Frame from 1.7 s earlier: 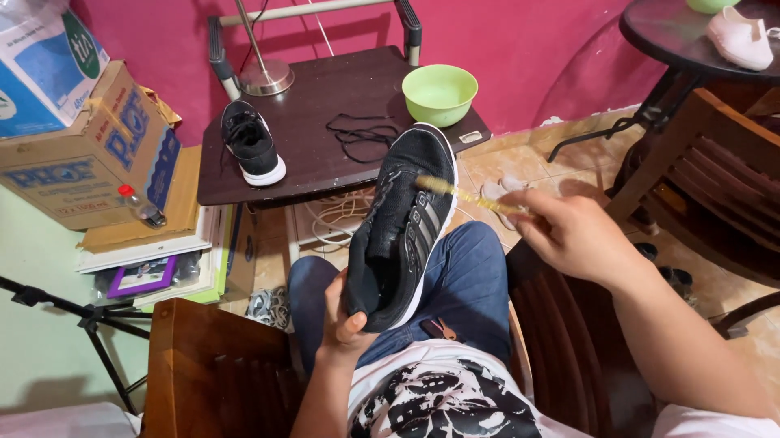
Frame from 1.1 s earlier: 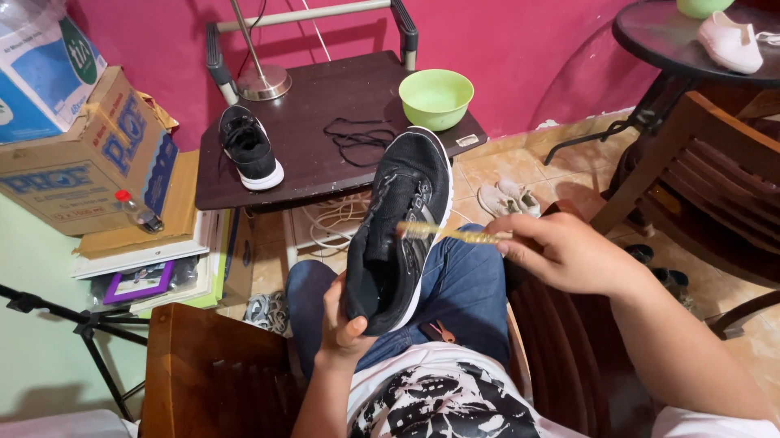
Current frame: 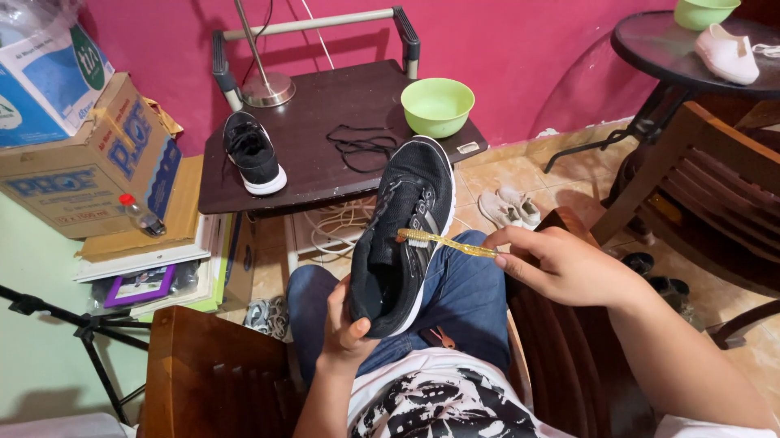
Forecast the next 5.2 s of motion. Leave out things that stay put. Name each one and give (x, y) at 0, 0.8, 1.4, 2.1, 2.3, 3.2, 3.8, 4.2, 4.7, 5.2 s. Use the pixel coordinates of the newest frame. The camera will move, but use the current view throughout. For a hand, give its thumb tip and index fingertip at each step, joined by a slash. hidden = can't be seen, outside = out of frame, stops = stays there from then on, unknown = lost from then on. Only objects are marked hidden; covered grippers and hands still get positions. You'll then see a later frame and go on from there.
black sneaker with white sole: (402, 236) (404, 233) (444, 186) (377, 212) (354, 252) (367, 259) (369, 246) (371, 245) (354, 255) (352, 257)
yellow toothbrush: (457, 246) (466, 214) (529, 165) (459, 215) (437, 250) (429, 276) (431, 268) (432, 270) (423, 285) (420, 245)
left hand: (383, 304)/(366, 321) (384, 306)/(364, 324) (429, 267)/(369, 248) (376, 324)/(329, 275) (351, 317)/(333, 292) (336, 301)/(301, 310) (365, 331)/(357, 309) (365, 327)/(357, 300) (389, 331)/(365, 281) (358, 307)/(351, 271)
right hand: (499, 261)/(483, 254) (507, 239)/(497, 222) (509, 211)/(493, 219) (398, 294)/(425, 250) (380, 342)/(406, 280) (366, 323)/(397, 268) (376, 318)/(411, 282) (367, 320)/(407, 284) (358, 336)/(396, 296) (367, 292)/(396, 267)

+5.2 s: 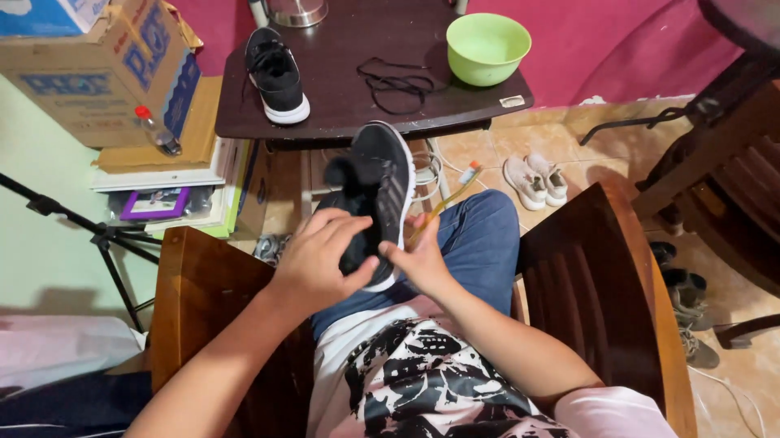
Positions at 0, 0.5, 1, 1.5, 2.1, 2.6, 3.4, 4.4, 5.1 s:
black sneaker with white sole: (372, 204) (361, 198) (325, 215) (328, 221) (337, 194) (338, 170) (365, 163) (336, 225) (342, 235)
yellow toothbrush: (445, 203) (433, 158) (501, 44) (481, 36) (504, 54) (511, 39) (539, 25) (398, 192) (389, 219)
left hand: (373, 258)/(371, 219) (362, 257)/(365, 237) (333, 250)/(334, 238) (319, 268)/(327, 257) (301, 246)/(317, 231) (285, 266)/(296, 241) (328, 277)/(335, 258) (341, 266)/(325, 264) (338, 235)/(344, 232)
right hand: (382, 244)/(416, 223) (395, 189)/(403, 187) (512, 58)/(512, 57) (500, 37)/(493, 41) (513, 55)/(515, 57) (525, 48)/(521, 43) (560, 48)/(549, 33) (408, 221)/(397, 211) (405, 248)/(394, 244)

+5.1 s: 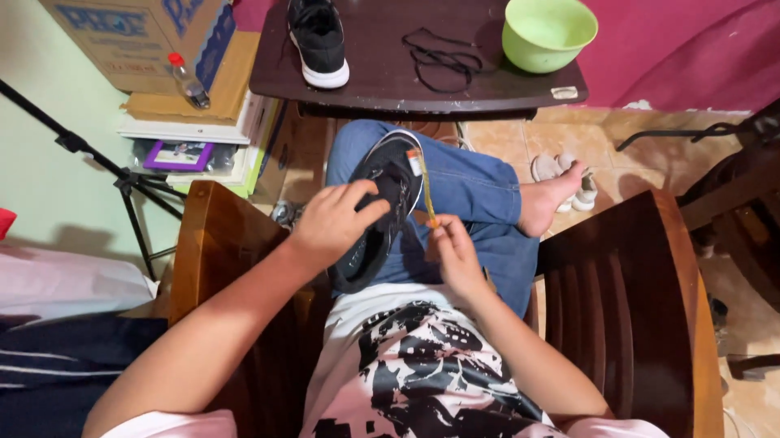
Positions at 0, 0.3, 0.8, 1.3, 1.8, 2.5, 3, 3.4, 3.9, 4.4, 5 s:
black sneaker with white sole: (380, 207) (373, 209) (373, 210) (375, 208) (375, 208) (376, 211) (374, 214) (383, 220) (382, 220) (388, 226) (389, 228)
yellow toothbrush: (427, 197) (428, 201) (409, 224) (418, 213) (407, 231) (406, 226) (413, 221) (415, 225) (416, 231) (435, 215) (439, 219)
left hand: (375, 207)/(383, 204) (355, 202)/(353, 206) (357, 200)/(346, 209) (354, 200)/(348, 207) (356, 199)/(346, 208) (362, 206)/(344, 205) (356, 207)/(350, 211) (359, 206)/(348, 217) (353, 208)/(344, 225) (355, 225)/(360, 221) (360, 225)/(361, 223)
right hand: (439, 230)/(429, 224) (452, 222)/(444, 217) (441, 244)/(439, 238) (447, 239)/(442, 231) (440, 250)/(438, 243) (438, 245)/(435, 238) (444, 243)/(439, 235) (447, 243)/(442, 238) (448, 250)/(444, 243) (461, 237)/(460, 230) (463, 241)/(465, 235)

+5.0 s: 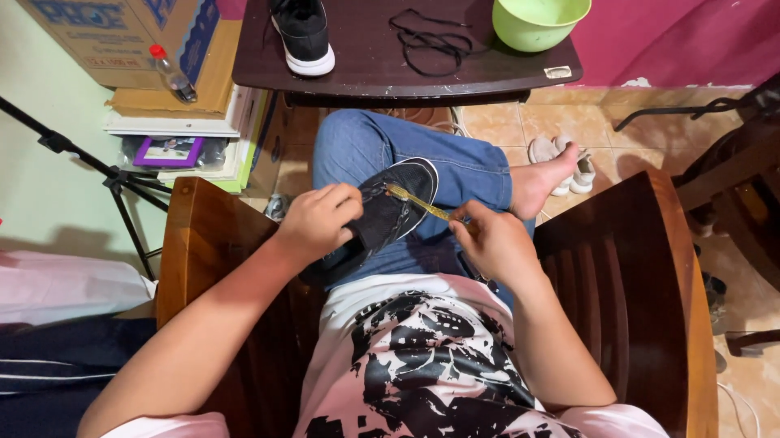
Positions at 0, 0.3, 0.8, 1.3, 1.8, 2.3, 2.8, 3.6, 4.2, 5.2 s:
black sneaker with white sole: (379, 219) (384, 220) (385, 224) (385, 226) (382, 224) (383, 225) (384, 225) (361, 192) (362, 194) (372, 189)
yellow toothbrush: (430, 208) (428, 222) (404, 230) (406, 236) (393, 238) (397, 240) (403, 233) (403, 202) (397, 222) (419, 192)
left hand: (349, 218)/(351, 215) (351, 234)/(348, 228) (352, 219)/(351, 221) (337, 228)/(351, 208) (337, 219)/(352, 200) (344, 206)/(359, 196) (348, 203)/(355, 195) (316, 204)/(327, 166) (325, 204)/(330, 156) (376, 252)/(363, 229)
right hand: (455, 230)/(457, 224) (457, 241)/(458, 233) (431, 248)/(426, 242) (431, 247)/(421, 243) (421, 251)/(413, 245) (428, 251)/(419, 244) (426, 242)/(420, 234) (432, 225)/(426, 216) (422, 237)/(419, 230) (422, 218)/(414, 225)

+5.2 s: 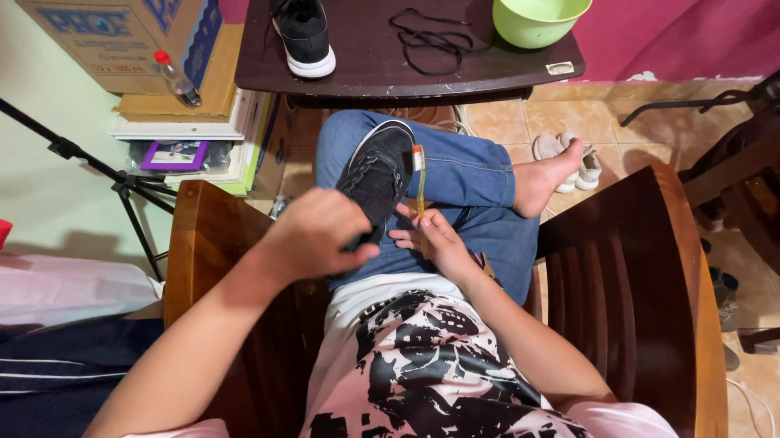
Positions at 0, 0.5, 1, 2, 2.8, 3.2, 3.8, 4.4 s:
black sneaker with white sole: (372, 189) (369, 193) (370, 196) (366, 214) (367, 216) (368, 215) (366, 217) (370, 204)
yellow toothbrush: (420, 191) (411, 199) (401, 207) (411, 197) (417, 195) (417, 198) (435, 201) (453, 183)
left hand: (377, 251)/(364, 228) (358, 214)/(359, 215) (356, 230)/(352, 227) (337, 238)/(329, 208) (348, 237)/(337, 201) (346, 234)/(339, 202) (347, 232)/(339, 205) (343, 218)/(336, 205)
right hand: (424, 216)/(416, 223) (418, 224)/(411, 230) (414, 227)/(408, 227) (429, 220)/(424, 221) (432, 216)/(430, 221) (439, 221)/(439, 220) (460, 221)/(463, 220) (475, 210)/(475, 209)

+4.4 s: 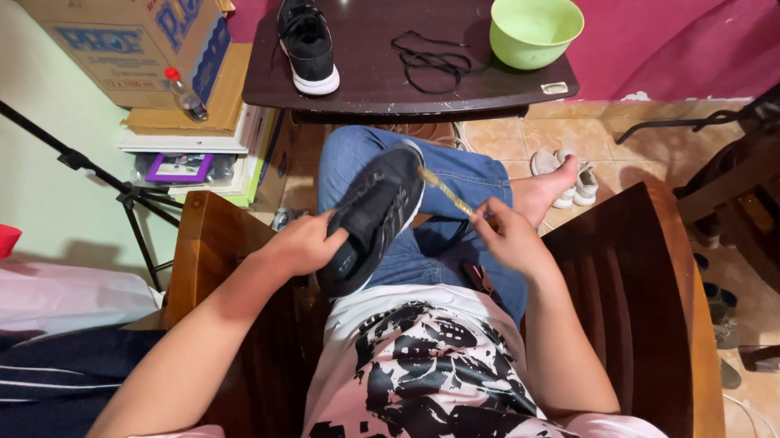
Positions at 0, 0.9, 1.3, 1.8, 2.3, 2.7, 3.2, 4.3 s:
black sneaker with white sole: (373, 217) (364, 198) (364, 198) (364, 199) (366, 201) (370, 195) (365, 198) (354, 183)
yellow toothbrush: (453, 197) (410, 232) (398, 237) (405, 237) (409, 224) (408, 221) (426, 204) (391, 237)
left hand: (346, 230)/(339, 218) (342, 221)/(329, 200) (344, 222)/(329, 201) (345, 223)/(330, 202) (349, 226)/(333, 200) (372, 252)/(336, 224) (353, 281)/(347, 256) (348, 250)/(341, 218)
right hand: (474, 224)/(474, 223) (432, 250)/(431, 250) (419, 250)/(417, 247) (424, 251)/(424, 251) (428, 243)/(428, 243) (429, 241)/(427, 245) (440, 226)/(435, 223) (412, 248)/(408, 238)

